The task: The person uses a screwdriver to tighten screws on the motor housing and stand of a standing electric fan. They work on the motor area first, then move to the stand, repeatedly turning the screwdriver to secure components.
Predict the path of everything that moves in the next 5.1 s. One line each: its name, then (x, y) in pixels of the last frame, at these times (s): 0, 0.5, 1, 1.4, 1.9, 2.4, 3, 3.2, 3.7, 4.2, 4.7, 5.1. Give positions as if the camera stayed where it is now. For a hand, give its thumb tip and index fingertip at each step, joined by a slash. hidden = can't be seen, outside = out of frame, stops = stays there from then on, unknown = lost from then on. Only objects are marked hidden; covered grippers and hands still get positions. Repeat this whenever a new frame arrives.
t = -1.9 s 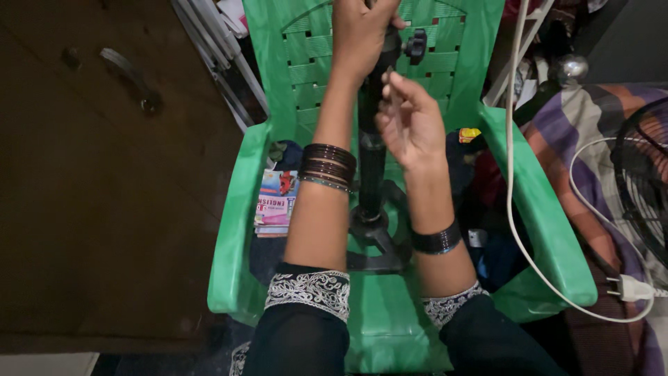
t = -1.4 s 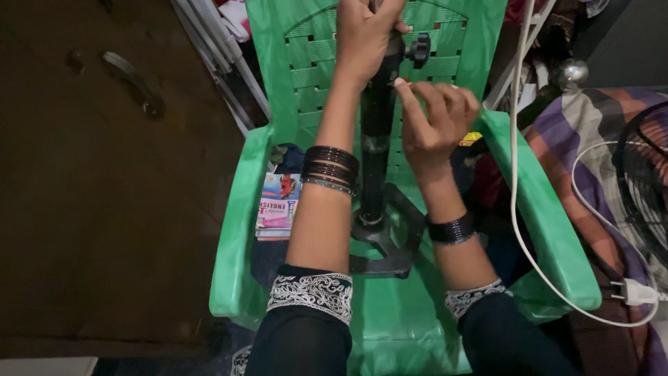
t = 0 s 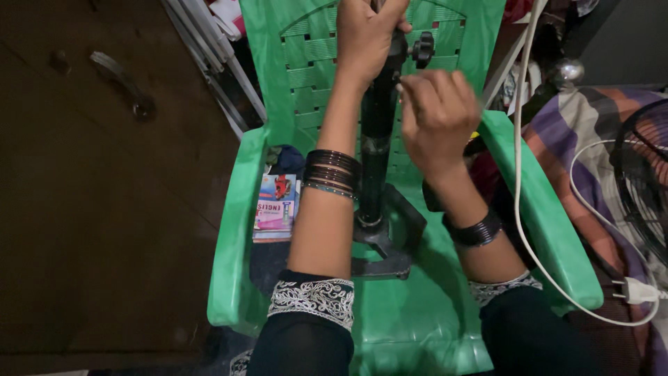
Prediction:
flat metal strip used as a screwdriver: (410, 100) (386, 120) (380, 124) (408, 102) (451, 68) (446, 78) (400, 118) (389, 116) (409, 109) hidden hidden hidden
right hand: (406, 86)/(409, 82) (398, 81)/(397, 84) (394, 94)/(396, 89) (415, 77)/(410, 66) (414, 73)/(413, 64) (413, 75)/(413, 65) (405, 76)/(408, 76) (404, 77)/(403, 79) (410, 88)/(414, 83) (416, 82)/(413, 71) (418, 81)/(416, 71) (422, 83)/(417, 72)

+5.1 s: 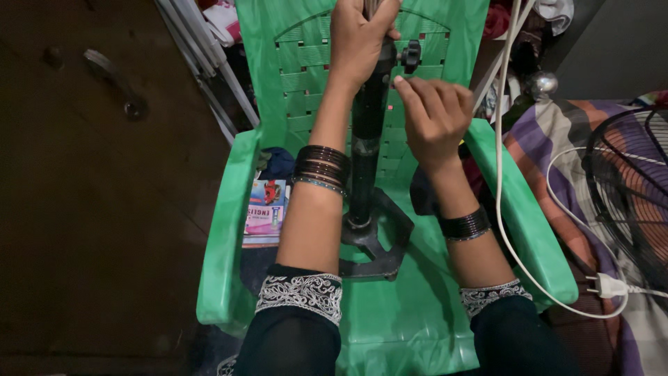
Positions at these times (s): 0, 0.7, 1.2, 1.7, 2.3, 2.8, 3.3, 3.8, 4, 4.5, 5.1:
flat metal strip used as a screwdriver: hidden hidden (386, 100) (383, 125) (387, 105) (402, 98) (395, 101) (389, 103) (378, 124) (386, 142) (402, 113)
left hand: outside/(391, 18) outside/(392, 17) outside/(386, 20) outside/(386, 21) (392, 4)/(384, 22) outside/(386, 14) outside/(387, 15) outside/(388, 15) outside/(385, 14) (372, 75)/(360, 47) (391, 187)/(373, 177)
right hand: (406, 90)/(401, 79) (407, 87)/(402, 76) (389, 98)/(389, 93) (387, 97)/(386, 93) (398, 92)/(385, 82) (400, 98)/(395, 83) (401, 93)/(394, 78) (392, 93)/(394, 85) (383, 90)/(388, 87) (398, 109)/(399, 101) (434, 94)/(428, 86)

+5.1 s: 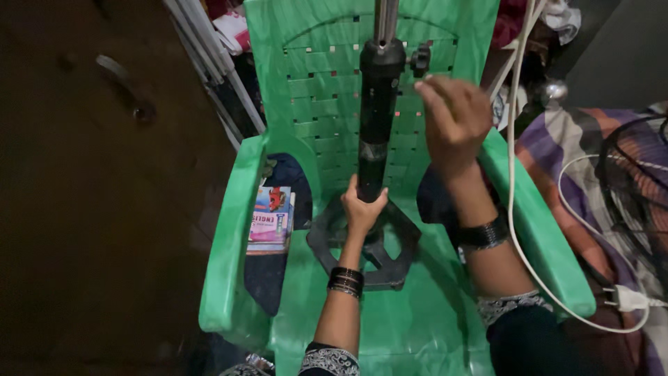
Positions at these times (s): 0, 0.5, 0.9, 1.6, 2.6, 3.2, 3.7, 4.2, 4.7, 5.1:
flat metal strip used as a screwdriver: (393, 113) (409, 84) (403, 86) (387, 117) (415, 106) (414, 92) (413, 96) (407, 101) (410, 99) (412, 97)
right hand: (427, 93)/(419, 85) (427, 88)/(415, 79) (425, 87)/(411, 77) (385, 110)/(390, 103) (415, 112)/(417, 98) (430, 93)/(424, 88) (421, 95)/(421, 89) (404, 103)/(409, 96) (428, 102)/(427, 91) (440, 100)/(423, 82)

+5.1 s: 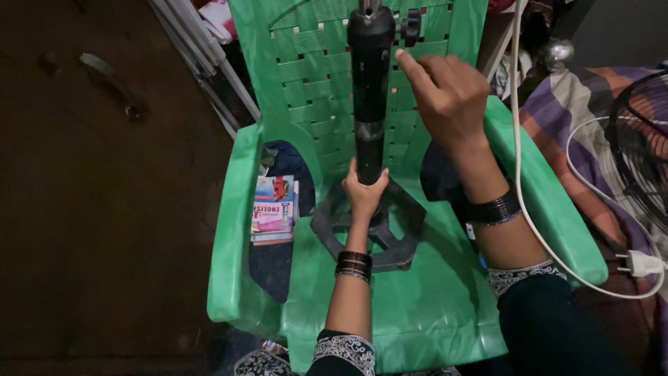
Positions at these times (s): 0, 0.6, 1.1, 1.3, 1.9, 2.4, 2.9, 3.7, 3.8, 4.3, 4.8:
flat metal strip used as a screwdriver: (392, 67) (395, 63) (378, 100) (384, 73) (409, 77) hidden hidden (375, 103) (369, 103) (389, 115) hidden
right hand: (422, 69)/(401, 49) (406, 73)/(401, 61) (381, 68)/(376, 71) (387, 51)/(381, 39) (404, 73)/(406, 63) (402, 61)/(397, 53) (405, 63)/(398, 51) (374, 71)/(376, 62) (372, 73)/(371, 65) (390, 81)/(389, 75) (402, 64)/(402, 59)

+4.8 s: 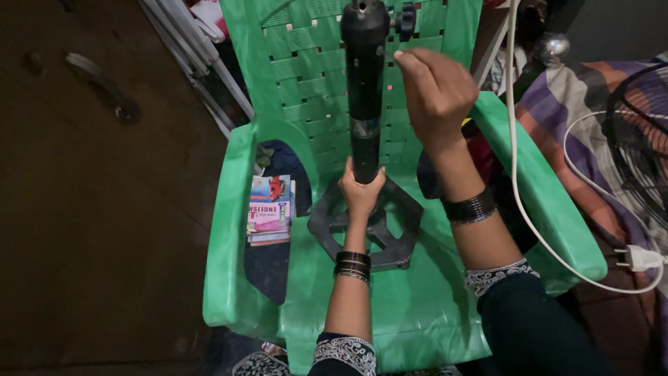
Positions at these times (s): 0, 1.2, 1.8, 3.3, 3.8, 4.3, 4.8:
flat metal strip used as a screwdriver: hidden (387, 80) (380, 99) (406, 51) (396, 51) (423, 27) (410, 32)
right hand: (402, 58)/(402, 53) (388, 63)/(391, 61) (386, 67)/(380, 65) (408, 50)/(409, 43) (406, 52)/(399, 45) (438, 35)/(422, 30) (429, 36)/(413, 24)

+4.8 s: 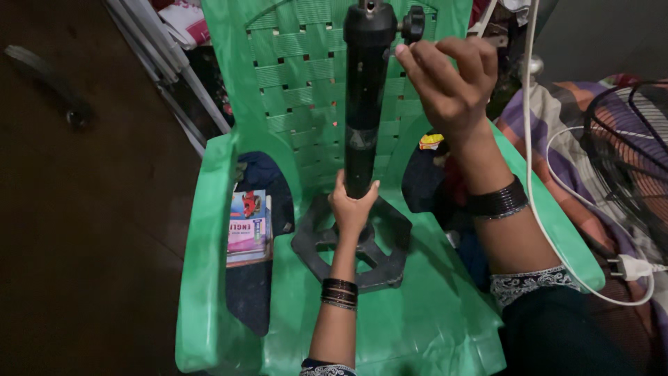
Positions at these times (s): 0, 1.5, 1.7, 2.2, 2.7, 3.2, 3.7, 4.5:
flat metal strip used as a screwdriver: (397, 52) (393, 64) (390, 60) (389, 54) (388, 80) (388, 104) (397, 100) (403, 96)
right hand: (415, 56)/(401, 44) (396, 66)/(396, 57) (402, 66)/(394, 51) (399, 65)/(395, 51) (403, 77)/(391, 53) (384, 73)/(382, 58) (400, 91)/(398, 53) (383, 108)/(389, 65)

